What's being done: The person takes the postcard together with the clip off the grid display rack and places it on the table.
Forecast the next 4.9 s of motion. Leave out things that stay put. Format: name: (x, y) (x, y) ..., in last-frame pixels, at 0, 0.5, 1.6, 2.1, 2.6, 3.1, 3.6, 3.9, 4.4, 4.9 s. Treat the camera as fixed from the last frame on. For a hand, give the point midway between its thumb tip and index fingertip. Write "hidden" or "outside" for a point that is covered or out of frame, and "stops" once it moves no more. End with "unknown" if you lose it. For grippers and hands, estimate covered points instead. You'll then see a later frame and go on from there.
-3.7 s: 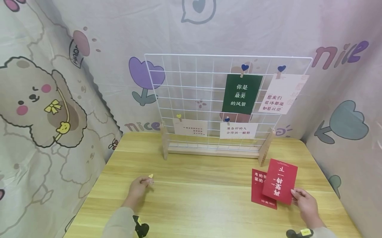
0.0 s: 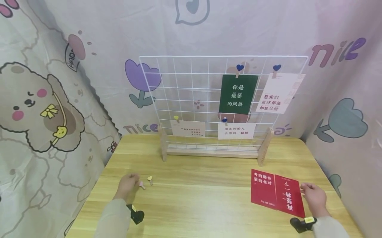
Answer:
left hand: (133, 177) (138, 165) (160, 138) (174, 132) (183, 119) (193, 110) (203, 99) (209, 92) (219, 82) (223, 74)

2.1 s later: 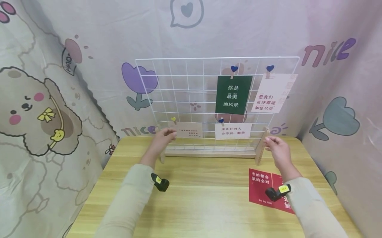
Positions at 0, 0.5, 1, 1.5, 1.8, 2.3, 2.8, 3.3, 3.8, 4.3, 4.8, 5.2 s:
left hand: (171, 133) (180, 120) (190, 111) (199, 99) (205, 93) (214, 83) (218, 76) (225, 68) (231, 65) (234, 65) stops
right hand: (266, 140) (258, 130) (255, 125) (252, 117) (250, 114) (248, 111) (246, 109) (244, 108) stops

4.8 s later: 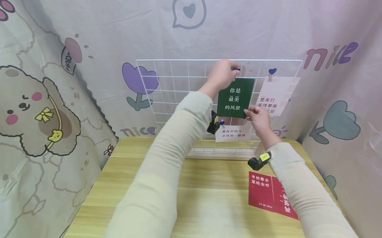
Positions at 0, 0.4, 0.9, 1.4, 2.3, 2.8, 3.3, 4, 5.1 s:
green postcard: (235, 98) (236, 98) (234, 99) (237, 100) (241, 106) (241, 112) (240, 118) (239, 125) (237, 140)
blue heart wooden clip: (237, 71) (236, 73) (235, 72) (235, 70) (231, 81) (223, 91) (215, 101) (206, 114) (193, 134)
left hand: (237, 69) (235, 69) (234, 68) (234, 66) (228, 76) (220, 87) (212, 98) (203, 112) (190, 133)
right hand: (242, 110) (243, 109) (243, 110) (245, 111) (248, 118) (248, 124) (248, 131) (247, 138) (245, 153)

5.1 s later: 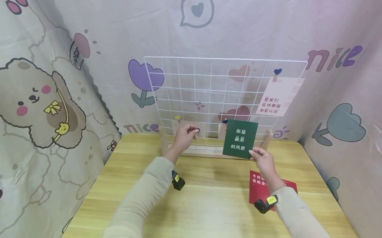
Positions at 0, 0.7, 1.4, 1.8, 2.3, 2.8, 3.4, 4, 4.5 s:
green postcard: (240, 139) (238, 151) (238, 160) (236, 164) (234, 169) (234, 173) (231, 177) stops
blue heart wooden clip: (198, 132) (187, 144) (180, 155) (175, 162) (169, 166) (165, 171) (160, 173) stops
left hand: (194, 131) (183, 143) (176, 155) (171, 161) (165, 166) (160, 171) (155, 173) stops
right hand: (248, 152) (246, 162) (246, 171) (244, 176) (243, 182) (243, 185) (240, 188) stops

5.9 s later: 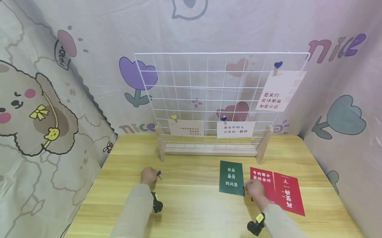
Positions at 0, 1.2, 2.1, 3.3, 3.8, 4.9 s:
left hand: (151, 174) (155, 160) (173, 146) (201, 125) (212, 115) (238, 90)
right hand: (244, 189) (251, 167) (260, 153) (274, 135) (278, 128) (286, 109)

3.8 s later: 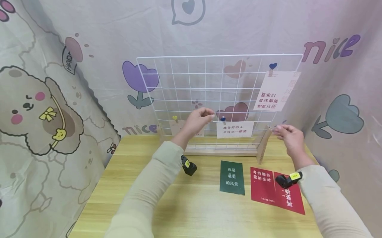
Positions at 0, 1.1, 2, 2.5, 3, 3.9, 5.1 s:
left hand: (211, 115) (234, 90) (256, 75) (269, 67) (273, 63) (274, 64) (274, 66)
right hand: (275, 127) (283, 108) (284, 104) (284, 103) (282, 103) (285, 104) (288, 103)

